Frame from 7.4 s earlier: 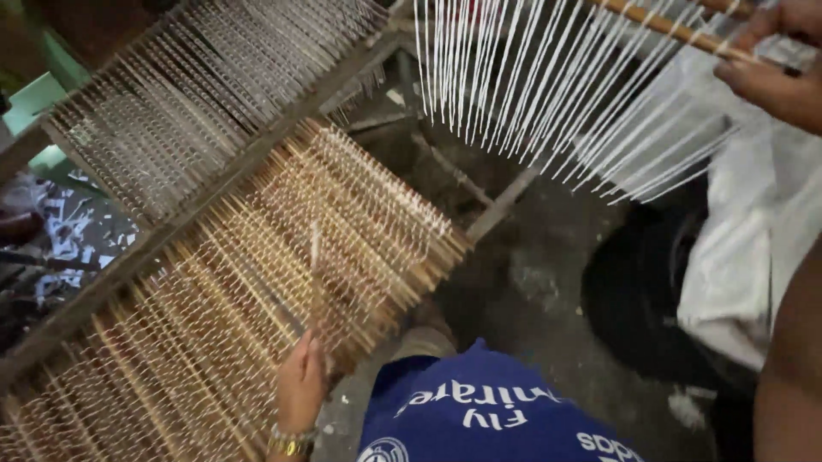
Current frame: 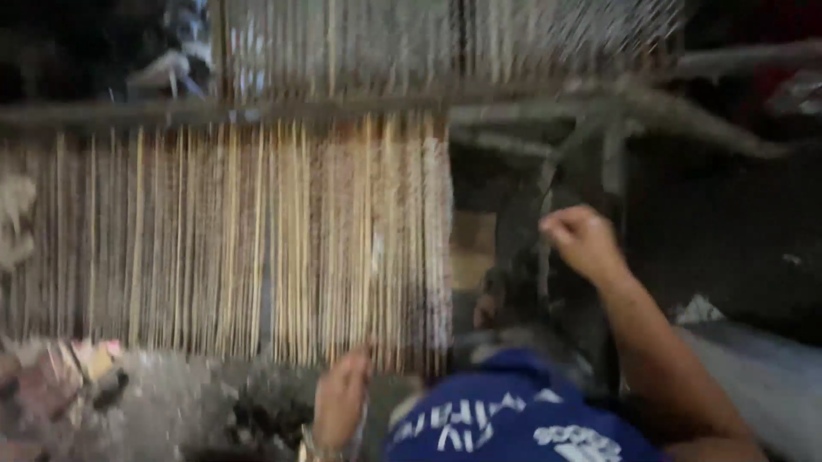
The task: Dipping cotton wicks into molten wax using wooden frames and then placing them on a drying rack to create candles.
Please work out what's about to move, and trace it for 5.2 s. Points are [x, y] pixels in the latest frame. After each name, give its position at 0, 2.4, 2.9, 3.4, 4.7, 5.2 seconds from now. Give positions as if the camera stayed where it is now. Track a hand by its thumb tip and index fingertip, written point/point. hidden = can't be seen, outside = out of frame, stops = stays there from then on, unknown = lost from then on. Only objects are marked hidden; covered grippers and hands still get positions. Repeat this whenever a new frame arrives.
thin stick with white wax lump: [374, 285] [302, 353] [294, 352] [286, 369] [279, 392] [297, 376]
left hand: [362, 371]/[370, 347] [251, 382]/[279, 364] [239, 386]/[261, 372] [225, 403]/[248, 383] [225, 411]/[239, 407] [234, 398]/[263, 375]

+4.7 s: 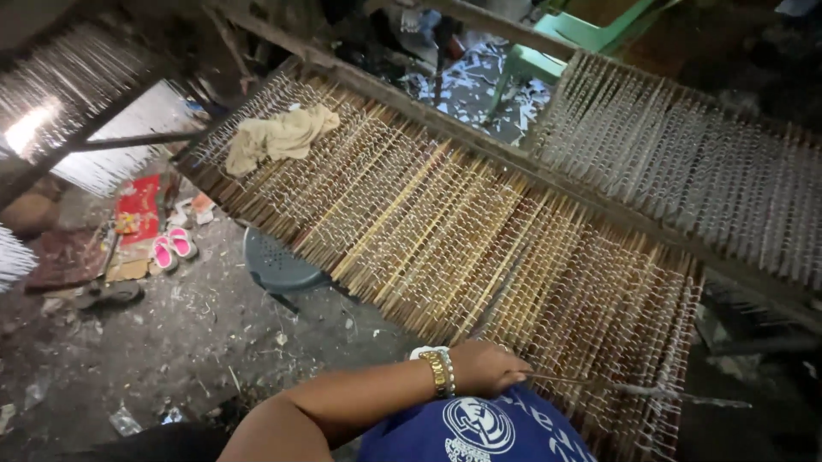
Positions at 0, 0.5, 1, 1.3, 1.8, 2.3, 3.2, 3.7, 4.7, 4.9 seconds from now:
thin stick with white wax lump: [623, 388] [619, 382] [627, 386] [637, 393] [649, 393] [657, 404] [640, 390] stops
light wooden rod with wicks: [685, 366] [689, 364] [694, 362] [697, 369] [711, 379] [722, 386] [717, 371] [708, 368] [700, 367] [696, 368]
left hand: [525, 377]/[513, 383] [526, 372]/[534, 368] [532, 371]/[545, 372] [535, 371]/[547, 373] [545, 372]/[550, 372] [549, 373]/[553, 377] [543, 368]/[544, 372] [535, 369]/[544, 369] stops

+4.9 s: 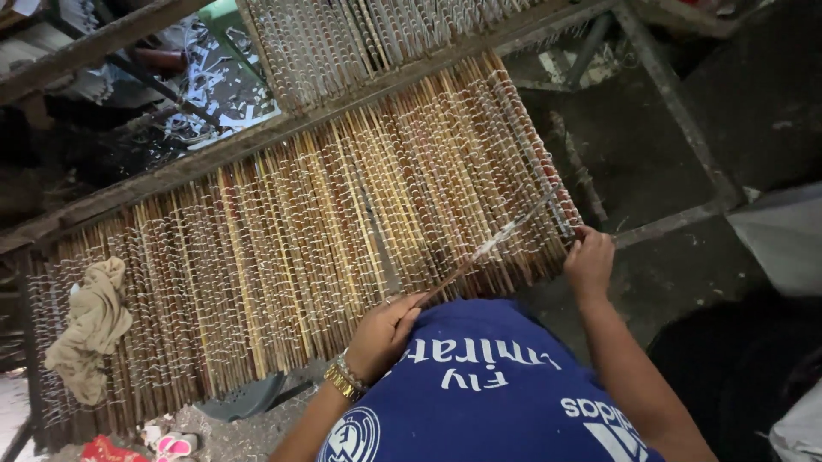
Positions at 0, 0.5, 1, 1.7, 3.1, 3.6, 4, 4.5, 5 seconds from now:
thin stick with white wax lump: [479, 253] [482, 251] [484, 249] [419, 167] [380, 185] stops
light wooden rod with wicks: [539, 149] [543, 147] [544, 144] [555, 142] [587, 106] [615, 125] stops
orange-brown wooden rod with wicks: hidden hidden hidden [532, 152] [532, 152] [532, 152] [532, 152] [539, 150] [569, 132]
left hand: [417, 312]/[428, 298] [420, 310]/[432, 298] [424, 308]/[435, 298] [393, 232]/[402, 209] [561, 199]/[565, 168] [560, 201]/[558, 164] stops
right hand: [577, 242]/[580, 229] [568, 245]/[573, 227] [568, 246]/[570, 227] [568, 244]/[574, 229] [619, 197]/[614, 183] [601, 202]/[598, 182] [583, 212]/[583, 192] [583, 210]/[582, 196] [599, 203]/[597, 187]

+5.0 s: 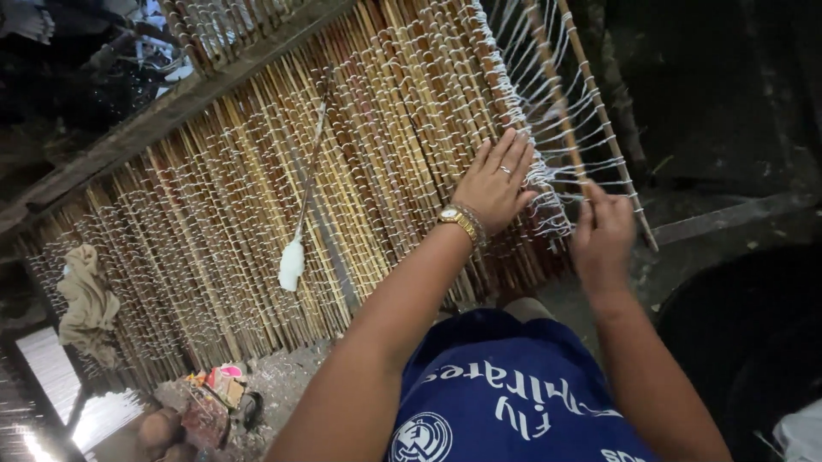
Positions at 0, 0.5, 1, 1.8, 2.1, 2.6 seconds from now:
orange-brown wooden rod with wicks: [557, 95] [567, 88] [586, 123] stops
reddish wooden rod with wicks: [512, 113] [512, 113] [512, 113] [521, 118] [520, 118] [560, 110]
left hand: [538, 195]/[532, 147] [538, 195]/[531, 147] [523, 164]/[535, 138] [500, 151]/[533, 141] [524, 192]/[532, 186] [532, 195]/[546, 176]
right hand: [586, 206]/[585, 184] [607, 202]/[608, 179] [568, 214]/[574, 199] [548, 231]/[553, 220] [556, 230]/[563, 219] [590, 225]/[594, 213]

